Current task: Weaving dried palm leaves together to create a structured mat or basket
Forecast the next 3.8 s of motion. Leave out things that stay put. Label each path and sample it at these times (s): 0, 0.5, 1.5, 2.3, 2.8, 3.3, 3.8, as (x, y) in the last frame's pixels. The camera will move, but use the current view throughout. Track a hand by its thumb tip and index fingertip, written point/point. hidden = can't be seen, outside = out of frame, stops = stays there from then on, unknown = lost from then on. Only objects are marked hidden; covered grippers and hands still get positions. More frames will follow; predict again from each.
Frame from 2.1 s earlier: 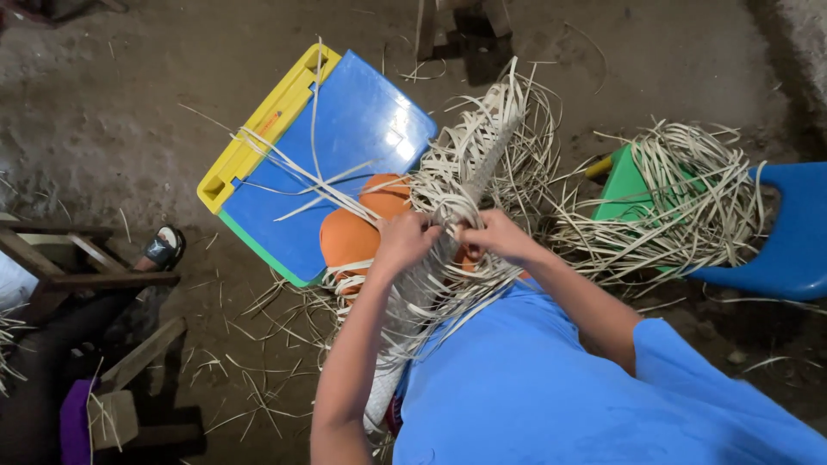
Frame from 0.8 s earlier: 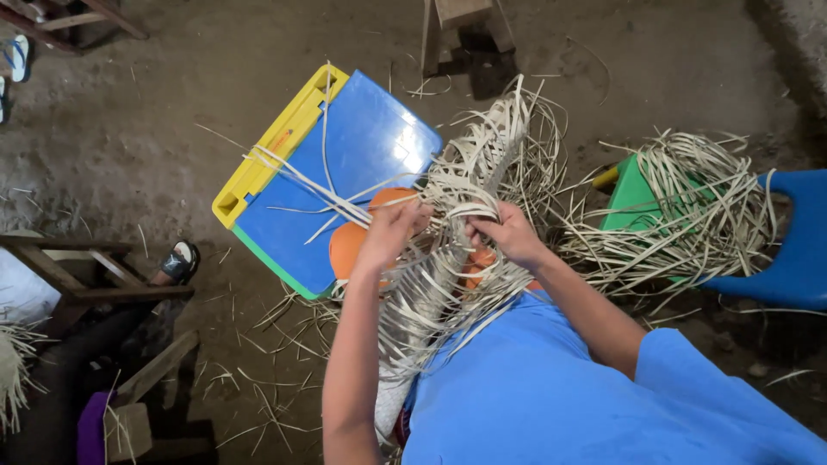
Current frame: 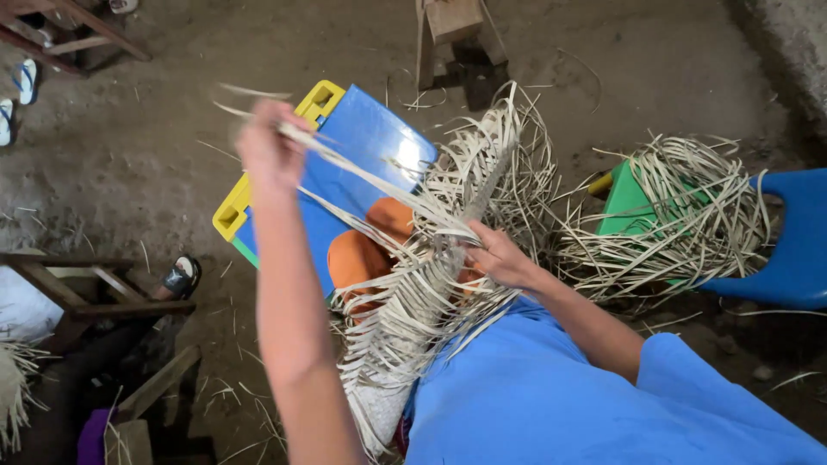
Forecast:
partly woven palm leaf mat: (439, 258) (439, 253) (445, 256) stops
left hand: (269, 103)/(281, 115) (616, 63)/(609, 18) (466, 217)/(471, 219) (459, 187)/(429, 138) (482, 197)/(484, 160) (302, 125)/(315, 111) (493, 201)/(488, 213)
right hand: (466, 251)/(457, 247) (455, 253)/(452, 237) (512, 263)/(537, 267) (533, 220)/(542, 228) (523, 225)/(536, 224) (554, 218)/(551, 221) (488, 235)/(496, 236)

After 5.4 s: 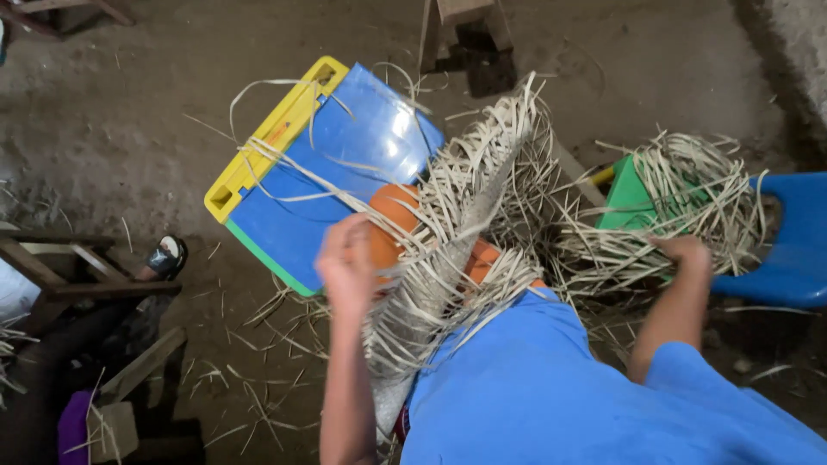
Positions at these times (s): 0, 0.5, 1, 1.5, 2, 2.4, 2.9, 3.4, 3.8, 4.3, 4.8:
left hand: (368, 231)/(373, 219) (490, 293)/(482, 275) (412, 256)/(402, 260) (400, 260)/(401, 263) (397, 262)/(400, 266) (397, 258)/(398, 264) (399, 257)/(398, 261) (403, 254)/(404, 257) stops
right hand: (658, 231)/(677, 243) (463, 222)/(459, 219) (412, 229)/(404, 234) (417, 214)/(417, 208) (403, 247)/(402, 245) (411, 263)/(411, 261) (413, 279)/(414, 275) (417, 267)/(418, 271) (418, 254)/(422, 263) (412, 245)/(419, 249) (419, 271)/(426, 264)

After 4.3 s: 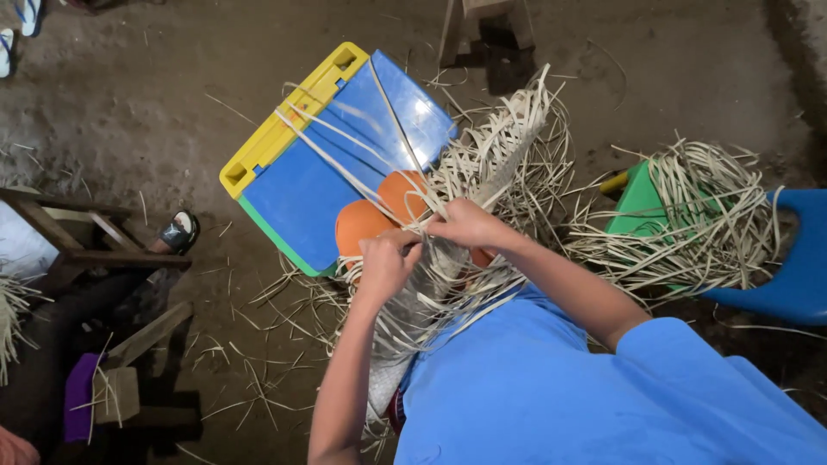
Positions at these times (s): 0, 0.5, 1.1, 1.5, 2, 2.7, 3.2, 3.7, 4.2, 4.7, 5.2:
left hand: (419, 247)/(423, 245) (418, 242)/(419, 245) (420, 241)/(423, 245) (422, 240)/(423, 244) (424, 240)/(426, 244) (427, 249)/(423, 249) (424, 242)/(420, 249) (434, 239)/(423, 250) stops
right hand: (426, 233)/(432, 238) (430, 260)/(438, 254) (438, 251)/(438, 245) (433, 271)/(447, 257) (442, 250)/(440, 259) (443, 203)/(449, 217) (426, 225)/(443, 231) (441, 264)/(445, 260) (443, 248)/(453, 245) (446, 260)/(447, 252) (445, 252)/(463, 264)

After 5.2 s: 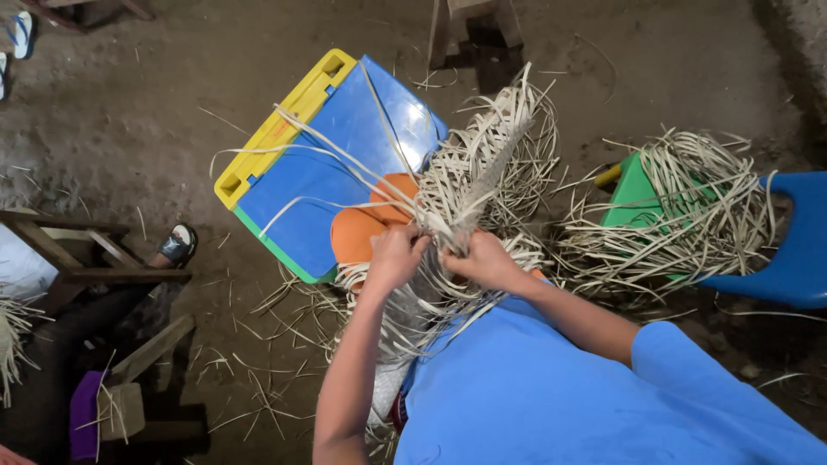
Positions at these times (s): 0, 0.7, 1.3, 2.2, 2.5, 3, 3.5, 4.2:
left hand: (427, 240)/(426, 244) (431, 249)/(422, 251) (427, 178)/(439, 172) (388, 185)/(396, 187) (509, 190)/(471, 134) (242, 139)/(263, 141) (508, 203)/(500, 199) (177, 109)/(166, 104)
right hand: (439, 253)/(457, 264) (456, 184)/(457, 201) (521, 219)/(535, 194) (595, 212)/(590, 202) (554, 186)/(539, 175) (587, 196)/(580, 183) (496, 209)/(503, 208) (546, 226)/(565, 216)

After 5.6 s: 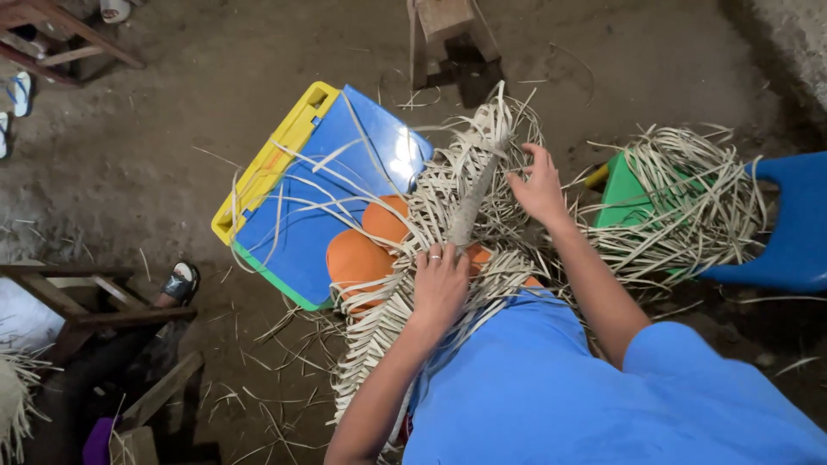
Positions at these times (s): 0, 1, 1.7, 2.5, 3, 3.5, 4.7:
left hand: (464, 267)/(460, 260) (419, 224)/(415, 230) (442, 188)/(419, 177) (243, 126)/(240, 131) (442, 229)/(436, 222) (438, 219)/(429, 219) (445, 225)/(441, 217)
right hand: (510, 175)/(527, 148) (456, 241)/(451, 235) (434, 245)/(440, 210) (456, 221)/(457, 216) (457, 255)/(454, 244) (454, 255)/(452, 249) (446, 232)/(442, 221)

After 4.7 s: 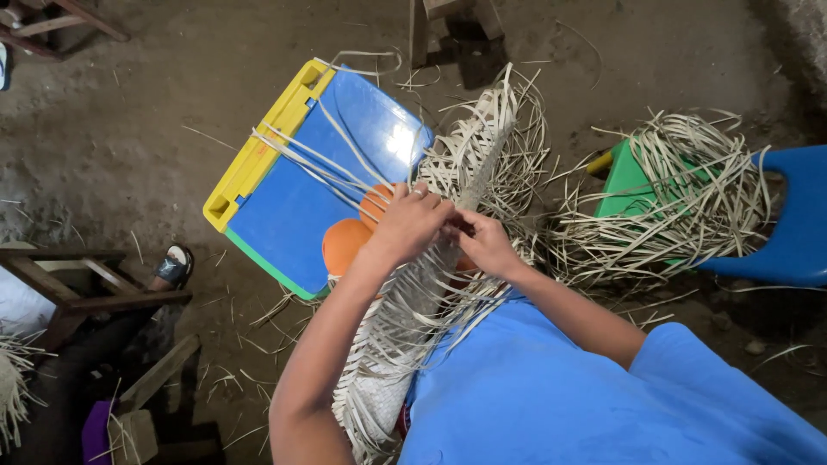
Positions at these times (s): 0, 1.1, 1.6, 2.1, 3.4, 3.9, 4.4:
right hand: (445, 228)/(442, 217) (456, 230)/(449, 215) (449, 232)/(442, 222) (451, 229)/(445, 229) (414, 213)/(420, 211) (386, 221)/(419, 219) (435, 89)/(460, 57)

